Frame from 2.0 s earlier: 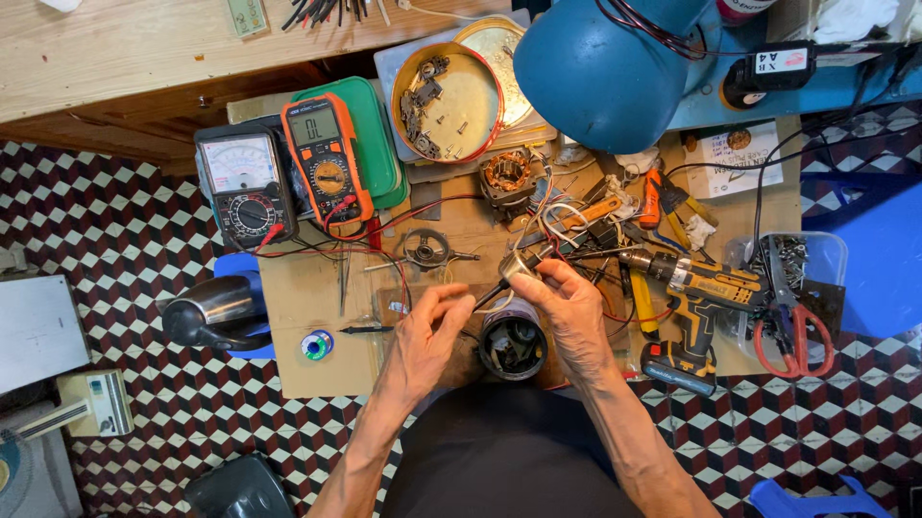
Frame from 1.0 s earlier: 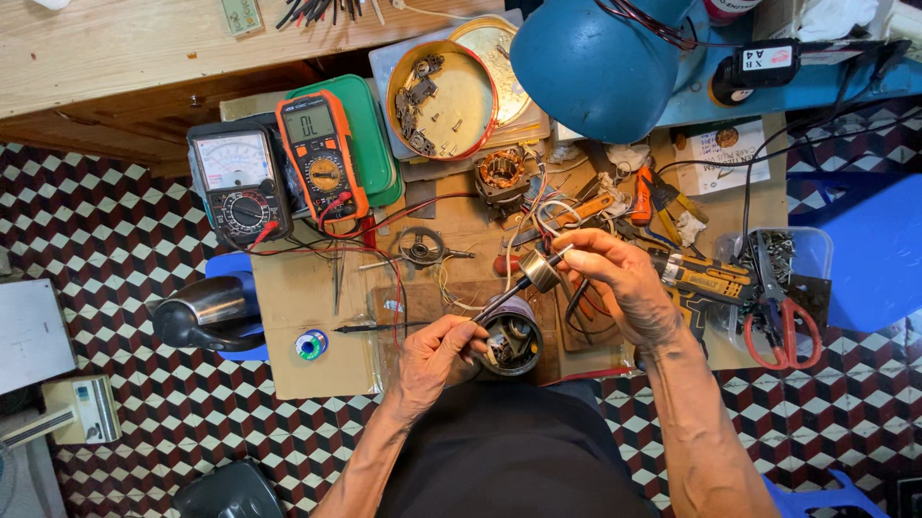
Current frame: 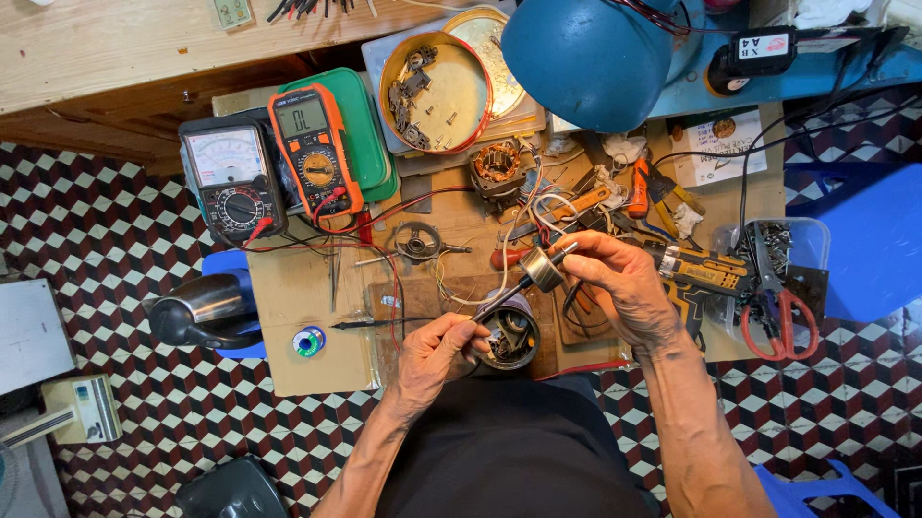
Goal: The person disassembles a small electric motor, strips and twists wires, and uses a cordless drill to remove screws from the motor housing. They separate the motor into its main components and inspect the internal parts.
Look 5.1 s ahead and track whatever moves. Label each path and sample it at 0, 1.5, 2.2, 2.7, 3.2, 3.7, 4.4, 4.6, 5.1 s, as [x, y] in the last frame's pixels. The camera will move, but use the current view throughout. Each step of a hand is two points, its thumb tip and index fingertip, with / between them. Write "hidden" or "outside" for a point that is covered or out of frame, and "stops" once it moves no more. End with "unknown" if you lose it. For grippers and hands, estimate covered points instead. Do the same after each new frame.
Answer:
metal motor rotor with shaft: [540, 270] [563, 226] [572, 202] [537, 158] [522, 148] [507, 166] [506, 172] stops
motor stator with copper windings: [497, 168] [497, 168] [497, 168] [499, 158] [501, 168] [509, 183] stops
left hand: [466, 327]/[487, 334] [548, 327]/[555, 319] [464, 214]/[466, 205] [487, 165]/[481, 171] [490, 183]/[483, 178] [502, 209]/[489, 185] stops
right hand: [574, 263]/[563, 245] [547, 323]/[548, 300] [611, 277]/[596, 271] [587, 173]/[581, 167] [557, 149]/[555, 148] [534, 155]/[541, 160] [526, 155]/[539, 168] [519, 167]/[527, 168] [516, 171]/[522, 168]

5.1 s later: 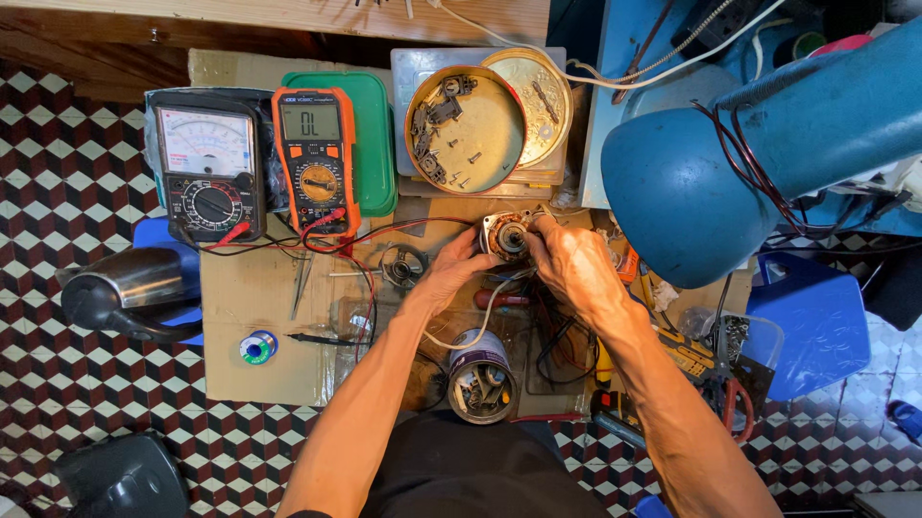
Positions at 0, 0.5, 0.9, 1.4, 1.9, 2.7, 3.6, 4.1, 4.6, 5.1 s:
metal motor rotor with shaft: [511, 237] [510, 241] [509, 241] [513, 239] [515, 253] [573, 288] [569, 291] [568, 292] [561, 287] [555, 281]
motor stator with copper windings: [509, 236] [506, 239] [506, 241] [512, 241] [512, 255] [553, 285] [550, 290] [548, 291] [541, 287] [538, 282]
left hand: [496, 261]/[486, 223] [498, 259]/[479, 223] [481, 247]/[481, 225] [485, 211]/[491, 209] [484, 225]/[499, 234] [540, 241]/[553, 240] [537, 248]/[536, 255] [533, 249]/[531, 251] [522, 247]/[532, 249] [509, 250]/[518, 259]
right hand: [527, 236]/[533, 233] [522, 246]/[525, 239] [519, 241]/[538, 251] [525, 240]/[538, 253] [531, 269]/[536, 255] [586, 286]/[594, 273] [595, 278]/[603, 293] [594, 284]/[599, 284] [565, 299]/[580, 278] [563, 294]/[574, 277]

